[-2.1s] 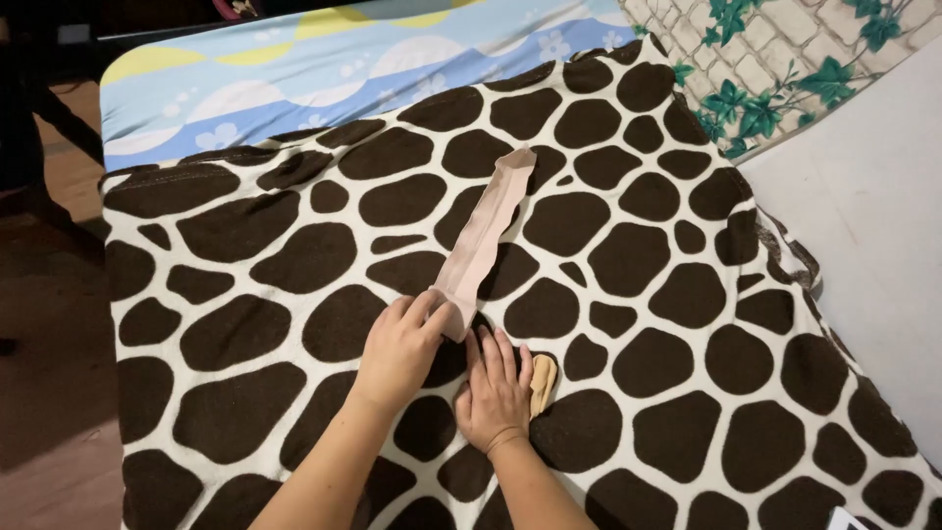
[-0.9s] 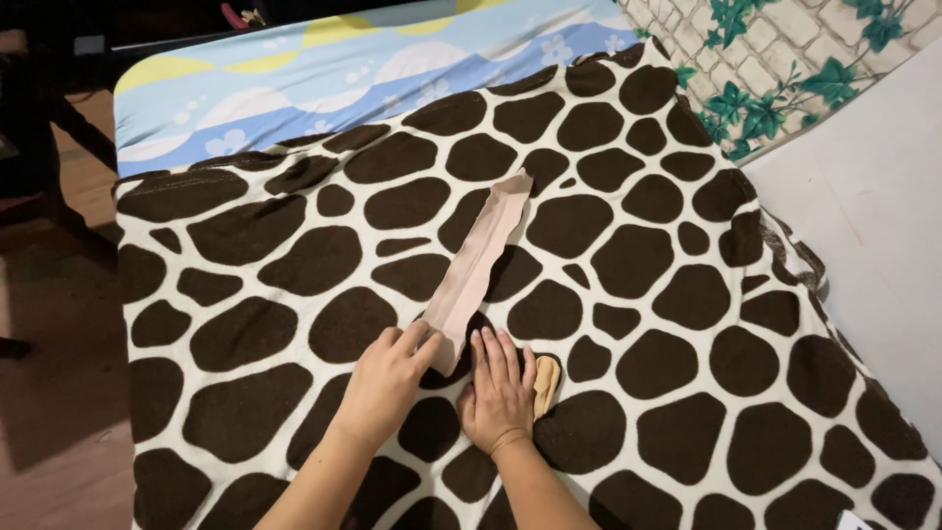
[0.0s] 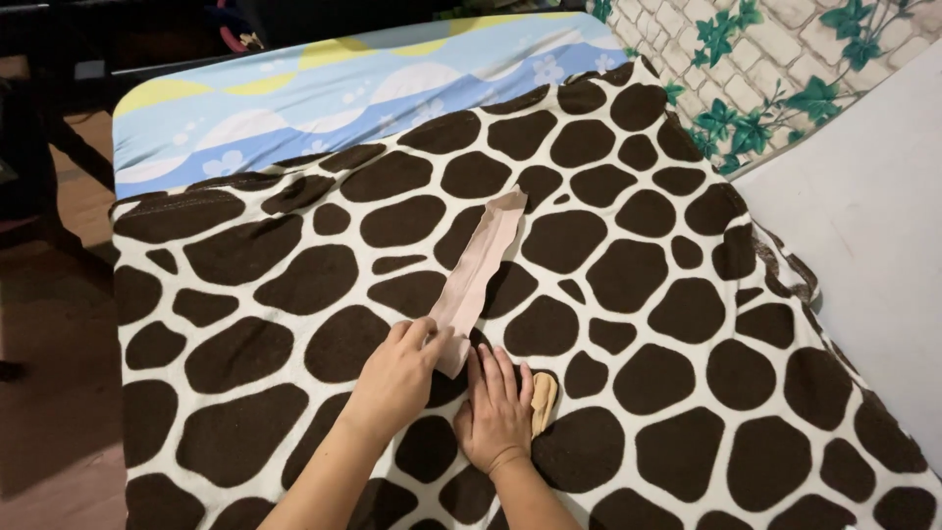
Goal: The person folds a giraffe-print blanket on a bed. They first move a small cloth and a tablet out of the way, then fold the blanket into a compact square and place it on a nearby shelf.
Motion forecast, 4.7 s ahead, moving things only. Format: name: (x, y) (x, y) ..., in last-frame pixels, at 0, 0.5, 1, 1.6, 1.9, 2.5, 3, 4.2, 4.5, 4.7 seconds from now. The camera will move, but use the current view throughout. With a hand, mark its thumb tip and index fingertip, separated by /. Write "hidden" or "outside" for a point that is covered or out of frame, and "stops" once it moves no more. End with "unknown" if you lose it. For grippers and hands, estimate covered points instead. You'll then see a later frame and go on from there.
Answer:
long beige-pink sock: (477, 277) (478, 274) (479, 272) (479, 272) (478, 278) (471, 296) (470, 292) stops
left hand: (415, 359)/(449, 327) (428, 337)/(442, 337) (428, 349)/(446, 339) (424, 347)/(449, 333) (425, 356)/(447, 344) (418, 376)/(440, 364) (425, 372)/(446, 352) (430, 343)/(443, 343) (438, 353)/(443, 341) (433, 351)/(447, 338)

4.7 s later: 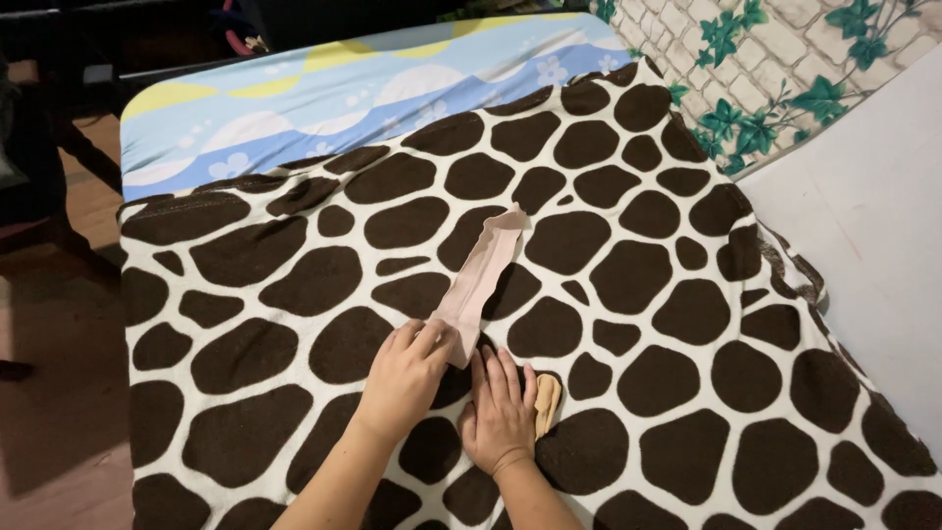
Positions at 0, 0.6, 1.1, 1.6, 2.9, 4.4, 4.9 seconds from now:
left hand: (435, 347)/(449, 334) (438, 340)/(454, 323) (434, 350)/(452, 334) (424, 367)/(444, 353) (435, 344)/(452, 335) (448, 344)/(463, 318) (449, 349)/(466, 311)

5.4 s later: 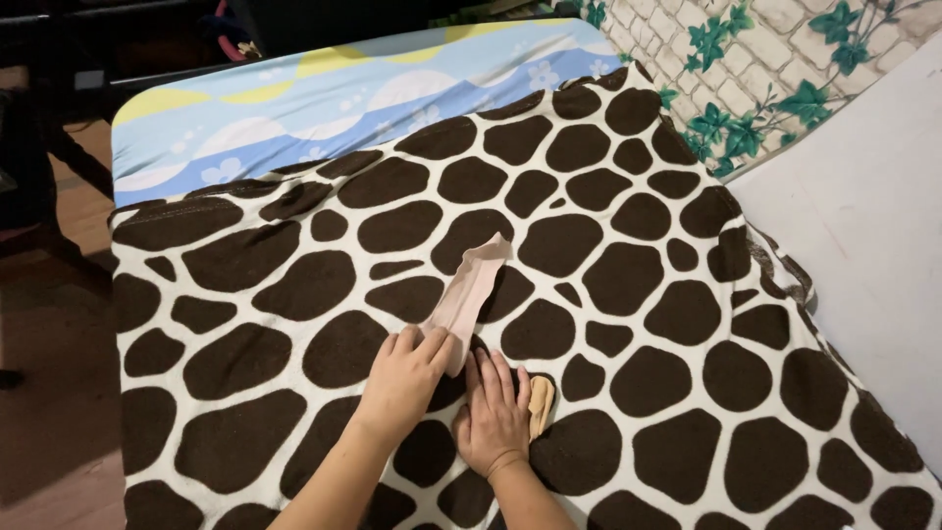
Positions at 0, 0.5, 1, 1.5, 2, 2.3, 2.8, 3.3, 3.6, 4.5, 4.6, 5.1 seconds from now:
long beige-pink sock: (465, 302) (462, 311) (469, 304) (469, 303) (467, 302) (467, 301) (468, 303) (461, 320) (460, 317) (468, 311) stops
left hand: (429, 360)/(446, 339) (431, 364)/(444, 352) (456, 346)/(453, 337) (437, 334)/(457, 329) (428, 348)/(451, 342) (434, 341)/(455, 327) (433, 337)/(455, 327) (423, 358)/(447, 349) (422, 353)/(447, 337) (429, 336)/(449, 330) (430, 335)/(446, 337) (440, 343)/(456, 331)

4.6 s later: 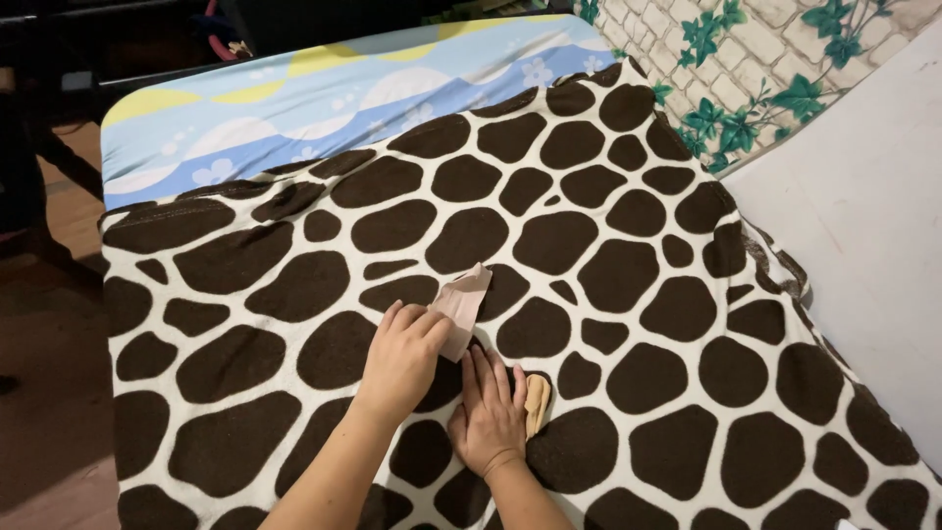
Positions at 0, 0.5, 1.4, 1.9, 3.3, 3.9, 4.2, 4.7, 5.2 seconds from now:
long beige-pink sock: (459, 311) (458, 312) (469, 298) (480, 283) (478, 293) (481, 290) (477, 289) (478, 288) (454, 284)
left hand: (423, 336)/(439, 338) (433, 344)/(449, 331) (461, 340)/(464, 303) (473, 313)/(477, 277) (454, 309)/(471, 286) (471, 283)/(470, 282) (463, 312)/(470, 284) (461, 301)/(468, 275) (458, 302)/(441, 265)

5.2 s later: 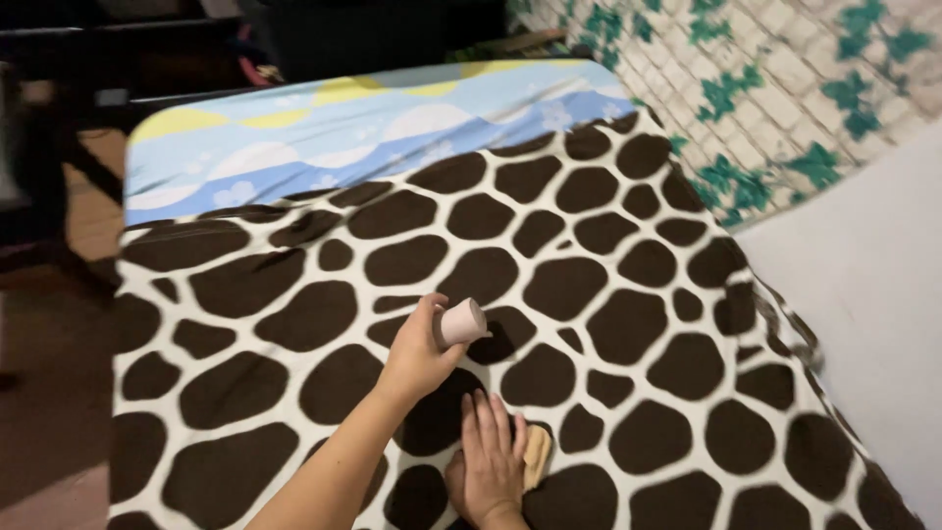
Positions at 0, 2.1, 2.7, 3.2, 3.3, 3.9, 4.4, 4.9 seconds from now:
long beige-pink sock: (459, 324) outside outside stops
small tan cloth: (536, 455) (536, 455) (536, 455) (536, 455) (536, 455) (536, 455) (525, 459) (509, 452)
left hand: (461, 343)/(447, 304) outside outside (145, 434)/(117, 389) (253, 438)/(256, 413) outside/(344, 493) outside/(338, 498) outside/(340, 496)

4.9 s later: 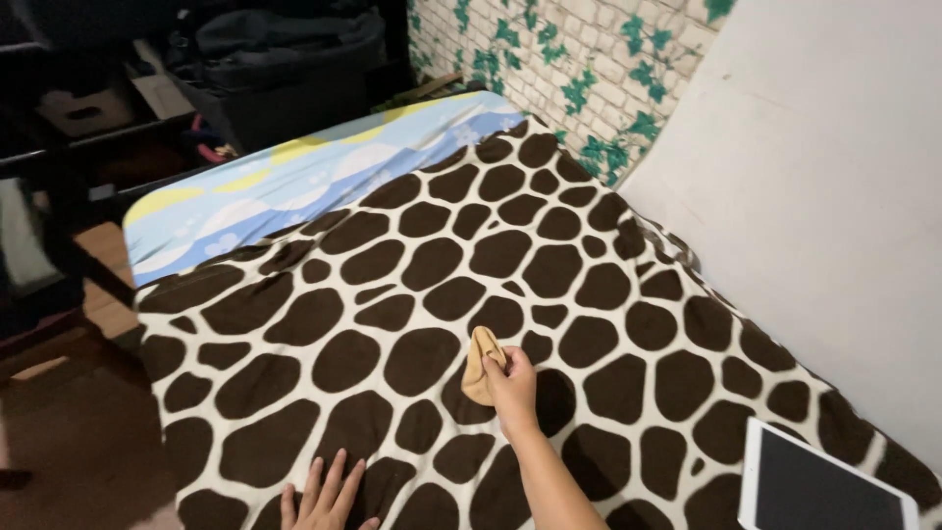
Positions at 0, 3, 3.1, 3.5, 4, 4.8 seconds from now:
small tan cloth: (481, 367) hidden outside hidden hidden hidden
left hand: (385, 514)/(360, 457) outside outside (288, 357)/(245, 302) (307, 339)/(256, 318) (303, 343)/(259, 316)

